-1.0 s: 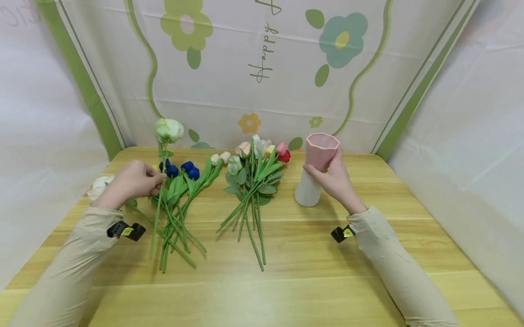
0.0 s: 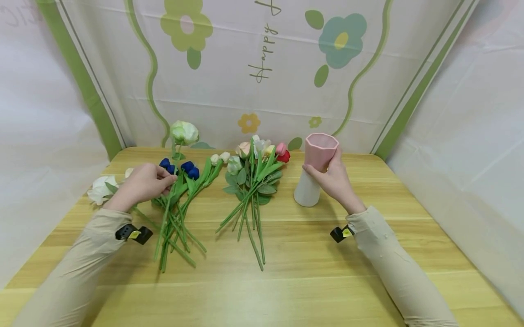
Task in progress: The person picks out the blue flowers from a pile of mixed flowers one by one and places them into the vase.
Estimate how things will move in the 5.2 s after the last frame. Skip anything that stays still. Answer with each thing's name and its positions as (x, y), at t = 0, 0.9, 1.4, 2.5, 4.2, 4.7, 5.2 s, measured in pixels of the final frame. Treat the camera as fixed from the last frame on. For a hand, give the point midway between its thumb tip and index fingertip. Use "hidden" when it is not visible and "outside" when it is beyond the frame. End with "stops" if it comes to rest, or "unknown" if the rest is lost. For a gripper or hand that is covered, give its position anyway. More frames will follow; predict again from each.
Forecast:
pale green rose: (184, 134) (255, 123) (274, 124) (276, 136) stops
white rose: (102, 190) (102, 190) (102, 190) (102, 190) (102, 190) (104, 180) (107, 170)
left hand: (172, 184) (233, 172) (252, 163) (255, 173) unknown

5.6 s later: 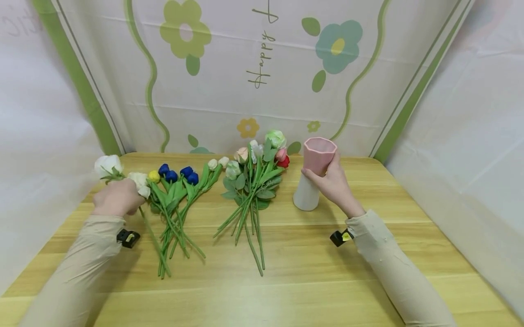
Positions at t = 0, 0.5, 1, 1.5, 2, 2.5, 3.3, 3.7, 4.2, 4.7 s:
white rose: (108, 167) (121, 161) (138, 158) (154, 150) (165, 145) (169, 144) (174, 145) (202, 144) (234, 135) (254, 122)
left hand: (132, 204) (137, 196) (150, 197) (160, 196) (165, 193) (169, 193) (178, 194) (202, 193) (230, 179) (248, 165)

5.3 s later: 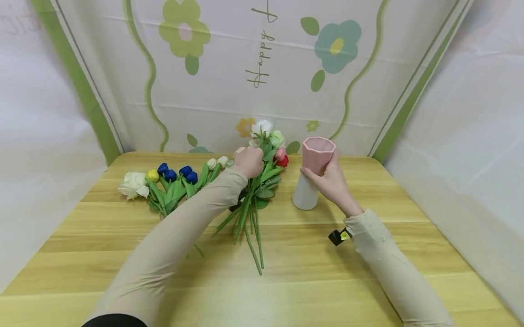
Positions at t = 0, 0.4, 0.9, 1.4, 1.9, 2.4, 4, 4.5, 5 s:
yellow tulip: (152, 175) (152, 175) (152, 175) (152, 175) (152, 175) (152, 175) (153, 175) (155, 166) (157, 156)

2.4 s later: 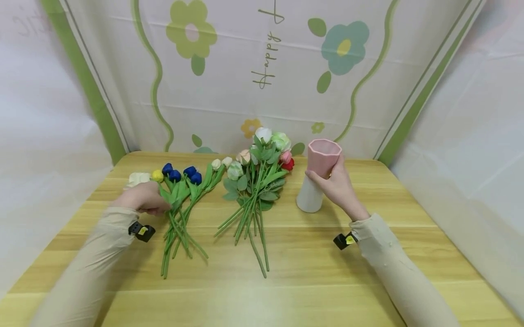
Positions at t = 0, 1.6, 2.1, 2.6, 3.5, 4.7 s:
yellow tulip: (157, 176) (158, 175) (160, 166) (162, 156) (175, 144) (181, 146)

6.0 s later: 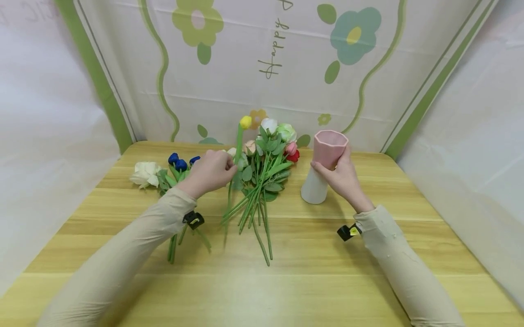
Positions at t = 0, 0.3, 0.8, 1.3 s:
yellow tulip: (246, 123) (264, 117) (279, 118) hidden
left hand: (230, 171) (245, 164) (262, 155) unknown

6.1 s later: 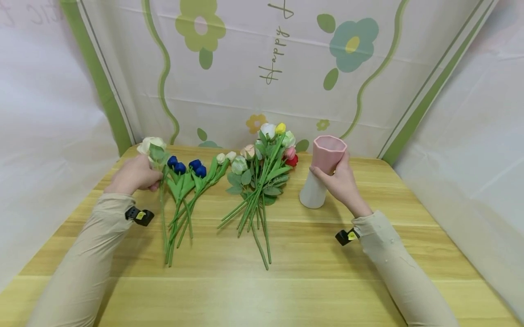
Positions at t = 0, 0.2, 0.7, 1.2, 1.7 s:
cream rose: hidden (157, 146) (167, 143) (178, 143) (199, 139)

